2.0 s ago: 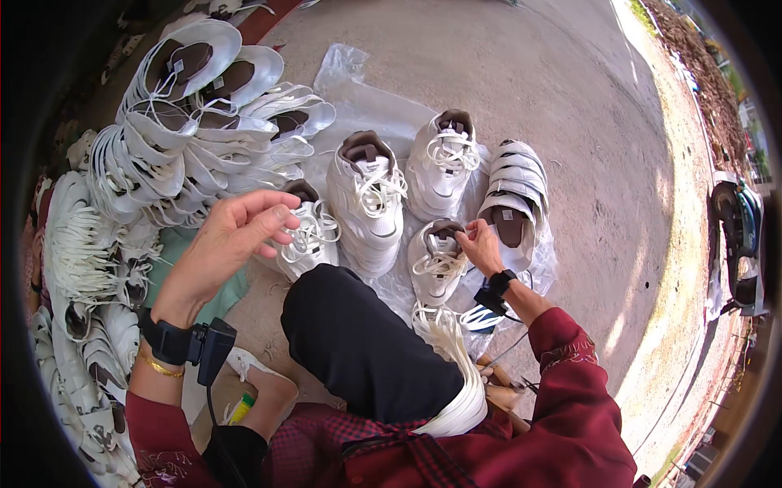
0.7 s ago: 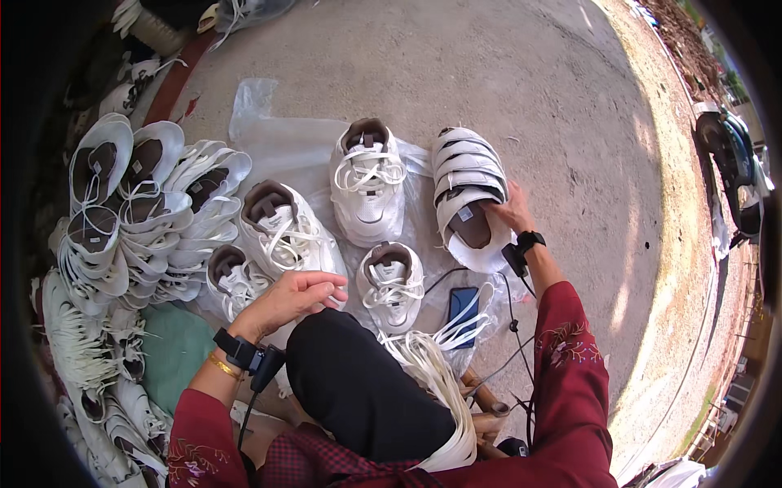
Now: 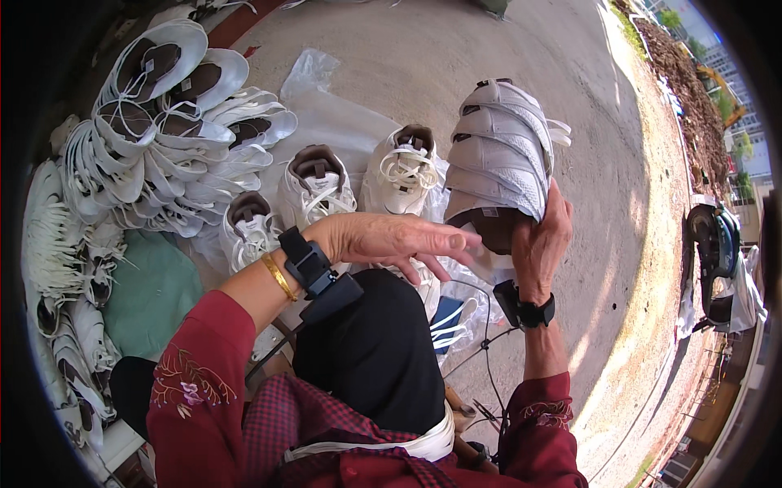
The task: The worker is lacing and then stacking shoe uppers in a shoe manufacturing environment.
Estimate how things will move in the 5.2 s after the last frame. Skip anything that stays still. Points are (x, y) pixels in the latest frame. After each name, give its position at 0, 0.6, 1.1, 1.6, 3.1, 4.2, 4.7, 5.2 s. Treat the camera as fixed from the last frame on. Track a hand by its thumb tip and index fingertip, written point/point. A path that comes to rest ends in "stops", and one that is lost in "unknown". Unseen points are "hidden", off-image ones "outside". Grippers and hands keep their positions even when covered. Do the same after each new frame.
stack of white laced shoe uppers: (501, 165) (392, 166) (303, 174) (267, 193) outside (237, 481) (125, 385) (226, 355)
small stack of white laced shoe uppers: (422, 290) hidden hidden (453, 250) (353, 453) (351, 432) (191, 352) (260, 319)
left hand: (464, 237)/(469, 247) (325, 174)/(380, 157) (242, 173)/(295, 154) (257, 158)/(314, 148) (202, 450)/(224, 435) outside/(207, 477) (119, 369)/(123, 344) (237, 365)/(245, 356)
right hand: (530, 217)/(546, 180) (398, 294)/(407, 240) (406, 261)/(404, 254) (447, 222)/(436, 214) (263, 465)/(256, 448) outside/(224, 461) (143, 384)/(119, 340) (226, 346)/(221, 335)

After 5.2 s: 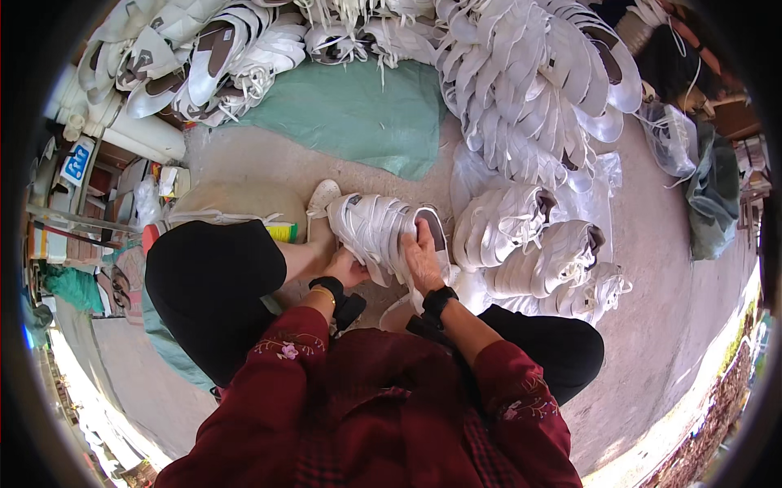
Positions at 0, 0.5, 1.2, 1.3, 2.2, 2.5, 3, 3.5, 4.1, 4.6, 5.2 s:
stack of white laced shoe uppers: (376, 229) (374, 226) (385, 218) stops
stack of white laced shoe uppers: (547, 260) (547, 260) (547, 260) (547, 260) (559, 268) (638, 255) (450, 100) (424, 160) stops
left hand: (358, 239)/(367, 240) (332, 215)/(321, 215) (627, 262)/(623, 254) (610, 263)/(610, 251) (589, 252)/(573, 228) (644, 187)/(618, 192) (397, 53)/(413, 34) (377, 162)/(387, 136) (369, 145)/(367, 122) (534, 220)/(535, 193) (523, 215)/(509, 188)
right hand: (406, 233)/(406, 220) (400, 229)/(411, 225) (593, 298)/(577, 303) (552, 308)/(538, 309) (543, 301)/(539, 286) (623, 301)/(629, 279) (484, 163)/(486, 150) (432, 210)/(428, 196) (564, 205)/(551, 208) (519, 240)/(505, 238) (540, 239)/(532, 231)

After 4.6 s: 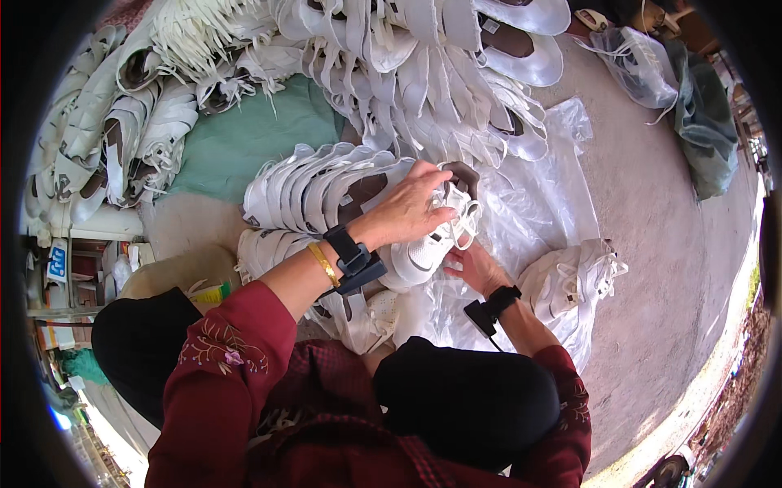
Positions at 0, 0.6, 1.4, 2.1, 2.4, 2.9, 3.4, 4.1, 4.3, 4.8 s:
stack of white laced shoe uppers: (315, 189) (315, 189) (315, 189) (321, 194) (329, 184) (348, 186) (321, 180) stops
stack of white laced shoe uppers: (430, 232) (429, 236) (444, 228) (411, 203) (416, 192) (410, 196) (403, 191) stops
stack of white laced shoe uppers: (571, 281) (571, 281) (571, 281) (571, 281) (571, 281) (571, 281) (576, 269) (569, 256) (569, 253) (554, 260)
left hand: (453, 216)/(450, 179) (419, 221)/(400, 188) (384, 243)/(399, 224) (302, 202)/(296, 192) (316, 211)/(299, 187) (357, 185)/(355, 165) (572, 287)/(596, 259) (544, 237)/(563, 229) (553, 227)/(574, 221) (496, 298)/(518, 283)
right hand: (460, 236)/(446, 236) (458, 243)/(454, 230) (438, 274)/(446, 257) (367, 239)/(379, 227) (361, 229)/(380, 210) (636, 271)/(623, 280) (575, 274)/(553, 279) (565, 262)/(559, 260) (563, 262)/(558, 260) (543, 284)/(551, 268)

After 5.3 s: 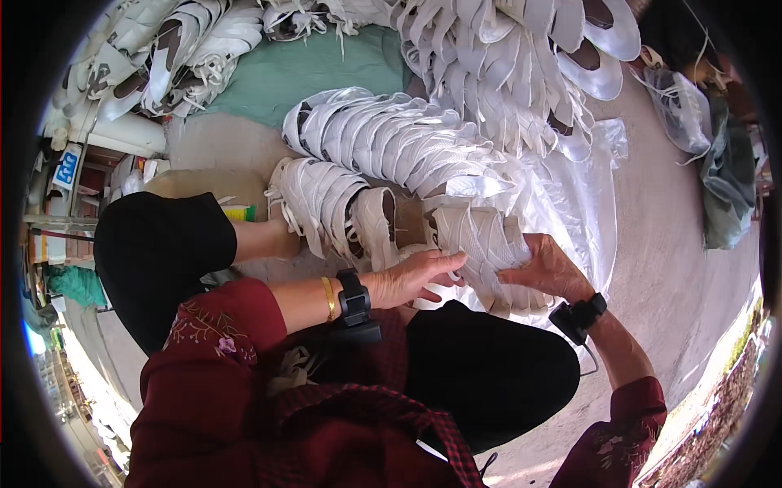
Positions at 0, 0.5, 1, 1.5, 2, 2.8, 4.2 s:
stack of white laced shoe uppers: (483, 254) (407, 234) (396, 231) (400, 235) (390, 225) (407, 233) (419, 243)
white shoelace: hidden hidden hidden hidden (475, 370) (611, 377) (449, 172)
left hand: (466, 256)/(466, 272) (387, 270)/(383, 253) (395, 239)/(405, 213) (399, 224)/(417, 211) (393, 215)/(415, 199) (395, 227)/(408, 205) (409, 204)/(432, 183)
right hand: (502, 275)/(506, 248) (390, 253)/(404, 231) (398, 262)/(427, 226) (596, 287)/(591, 277) (476, 378)/(484, 370) (648, 366)/(642, 353) (507, 131)/(486, 136)

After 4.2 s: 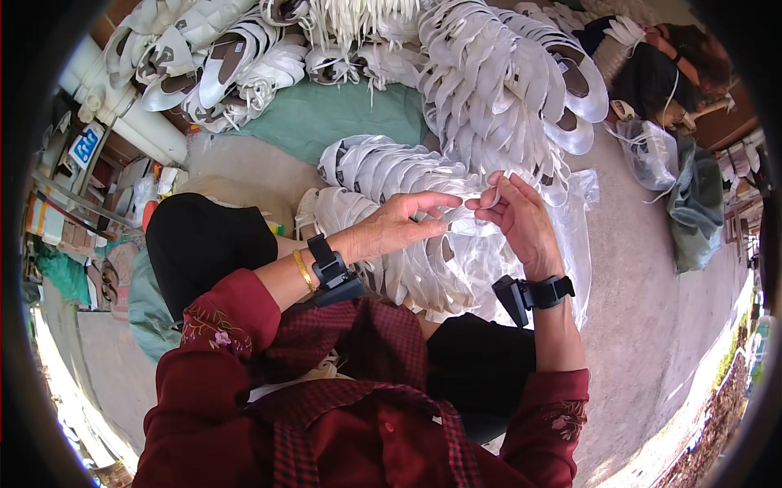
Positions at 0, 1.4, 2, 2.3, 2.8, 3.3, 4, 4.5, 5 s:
white shoelace: (470, 204) (425, 221) (443, 235) (443, 237) (517, 238) (504, 236) (495, 248) (500, 250) (383, 200)
left hand: (443, 224)/(457, 212) (426, 230)/(422, 240) (385, 243)/(381, 238) (396, 254)/(391, 226) (396, 242)/(388, 238) (394, 243)/(395, 239) (393, 258)/(385, 258) (400, 253)/(398, 253) (375, 173)/(377, 181)
right hand: (510, 177)/(496, 180) (432, 224)/(429, 229) (458, 241)/(454, 243) (453, 256)/(448, 258) (456, 258)/(449, 260) (446, 254)/(430, 257) (422, 278)/(416, 285) (429, 279)/(428, 284) (445, 259)/(446, 260)

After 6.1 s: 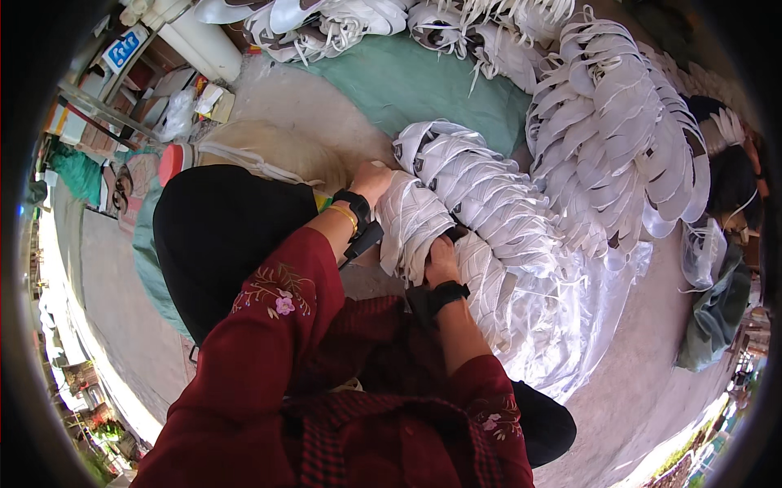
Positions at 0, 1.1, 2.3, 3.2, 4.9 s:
stack of white laced shoe uppers: (413, 223) (405, 234) (395, 231) (387, 215) (379, 227)
white shoelace: (379, 166) (381, 191) (377, 187) (355, 155) hidden
left hand: (382, 174)/(384, 180) (385, 206)/(386, 200) (381, 210)/(371, 211) (359, 119)/(358, 122) (377, 136)/(387, 135)
right hand: (417, 252)/(417, 235) (426, 228)/(413, 222) (407, 227)/(401, 220) (413, 238)/(411, 225) (413, 162)/(419, 160)

